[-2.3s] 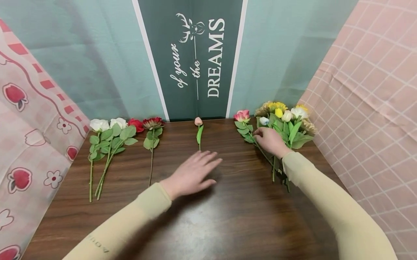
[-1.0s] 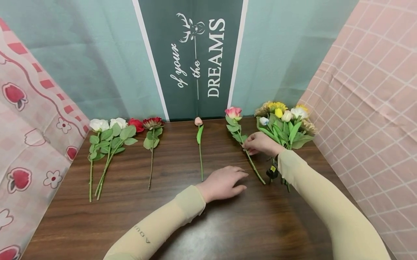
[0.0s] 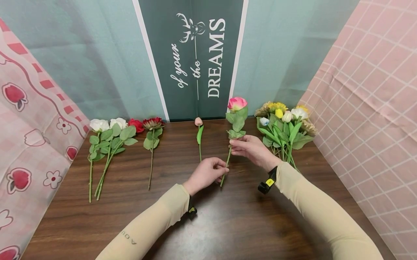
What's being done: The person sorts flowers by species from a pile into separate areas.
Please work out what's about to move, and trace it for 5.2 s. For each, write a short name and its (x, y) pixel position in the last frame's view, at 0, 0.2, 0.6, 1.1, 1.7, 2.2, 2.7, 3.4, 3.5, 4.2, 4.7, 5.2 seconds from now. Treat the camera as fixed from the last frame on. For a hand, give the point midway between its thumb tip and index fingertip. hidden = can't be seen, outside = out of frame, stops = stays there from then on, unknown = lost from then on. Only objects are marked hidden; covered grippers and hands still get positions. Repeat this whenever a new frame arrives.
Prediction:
pink rose: (234, 134) (234, 136) (230, 138) (185, 132) (100, 142) (101, 146) stops
left hand: (233, 172) (232, 174) (230, 170) (181, 164) (97, 171) (96, 178) (103, 163) (205, 173) (221, 177) (265, 187) stops
right hand: (236, 142) (236, 144) (232, 147) (217, 148) (174, 161) (165, 169) (175, 164) (244, 138) (263, 136) (297, 150) (296, 148) (304, 144)

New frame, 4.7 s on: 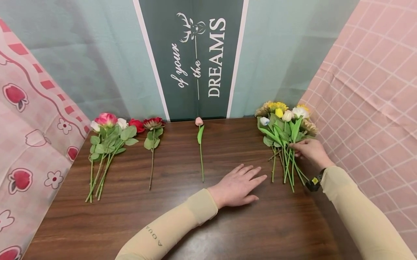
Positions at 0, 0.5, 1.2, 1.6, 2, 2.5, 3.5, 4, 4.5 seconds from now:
pink tulip: (293, 142) (300, 142) (251, 139) (226, 138) (218, 140) (199, 143) (199, 149) stops
left hand: (268, 189) (266, 189) (240, 170) (227, 168) (222, 167) (204, 165) (207, 163) (241, 164) (271, 188)
right hand: (297, 147) (305, 144) (255, 143) (228, 141) (220, 143) (215, 146) (229, 147) (278, 136) (295, 150)

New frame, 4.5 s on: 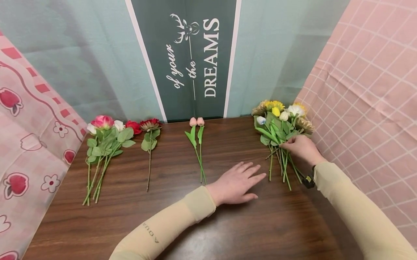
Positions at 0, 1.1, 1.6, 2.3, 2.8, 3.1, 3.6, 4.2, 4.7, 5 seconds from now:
cream white tulip: (283, 138) (261, 131) (225, 134) (211, 137) (209, 137) (204, 142) (202, 146) stops
left hand: (267, 187) (246, 168) (226, 158) (214, 164) (211, 164) (203, 162) (202, 164) (206, 157) (251, 161) (273, 176)
right hand: (291, 148) (265, 132) (229, 132) (216, 137) (213, 138) (219, 139) (227, 143) (253, 138) (296, 135) (297, 142)

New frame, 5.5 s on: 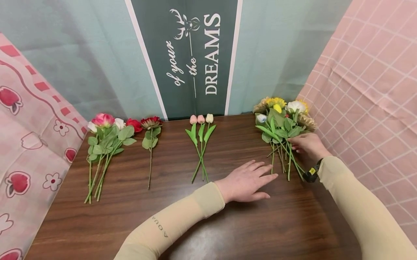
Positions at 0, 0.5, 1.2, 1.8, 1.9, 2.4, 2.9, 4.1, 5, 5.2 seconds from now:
white rose: (291, 131) (294, 126) (240, 122) (204, 123) (203, 124) (197, 128) (111, 140) (111, 143) stops
left hand: (280, 188) (274, 182) (236, 160) (212, 156) (210, 157) (200, 160) (104, 165) (190, 163) (271, 187) (273, 188)
right hand: (295, 140) (297, 132) (241, 129) (206, 131) (204, 131) (199, 135) (178, 149) (259, 133) (294, 147) (294, 146)

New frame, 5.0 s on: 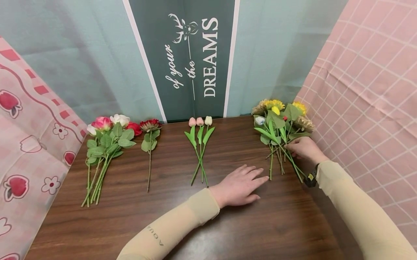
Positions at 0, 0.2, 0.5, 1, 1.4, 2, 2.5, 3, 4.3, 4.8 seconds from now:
yellow tulip: (284, 138) (284, 138) (290, 137) (289, 128) (248, 130) (216, 137) (210, 144) stops
left hand: (270, 189) (271, 190) (268, 188) (261, 177) (246, 163) (224, 166) (219, 167) (219, 167) (275, 191) (266, 188)
right hand: (292, 148) (293, 148) (299, 144) (294, 133) (251, 137) (219, 143) (226, 141) (235, 144) (303, 166) (300, 168)

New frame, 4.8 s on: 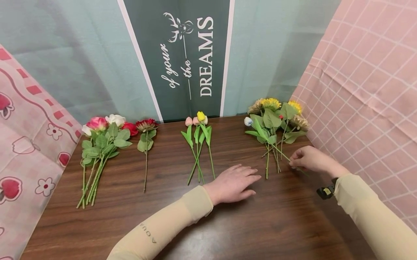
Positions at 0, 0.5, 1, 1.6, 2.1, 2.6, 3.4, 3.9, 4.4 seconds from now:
pale blue tulip: (270, 144) (235, 136) (194, 131) (189, 136) (197, 141) stops
left hand: (263, 186) (230, 151) (200, 136) (196, 139) (203, 142) (205, 147) (213, 145) (252, 173) (258, 183)
right hand: (296, 165) (252, 163) (208, 159) (201, 164) (218, 158) (224, 159) (255, 145) (293, 123) (290, 132)

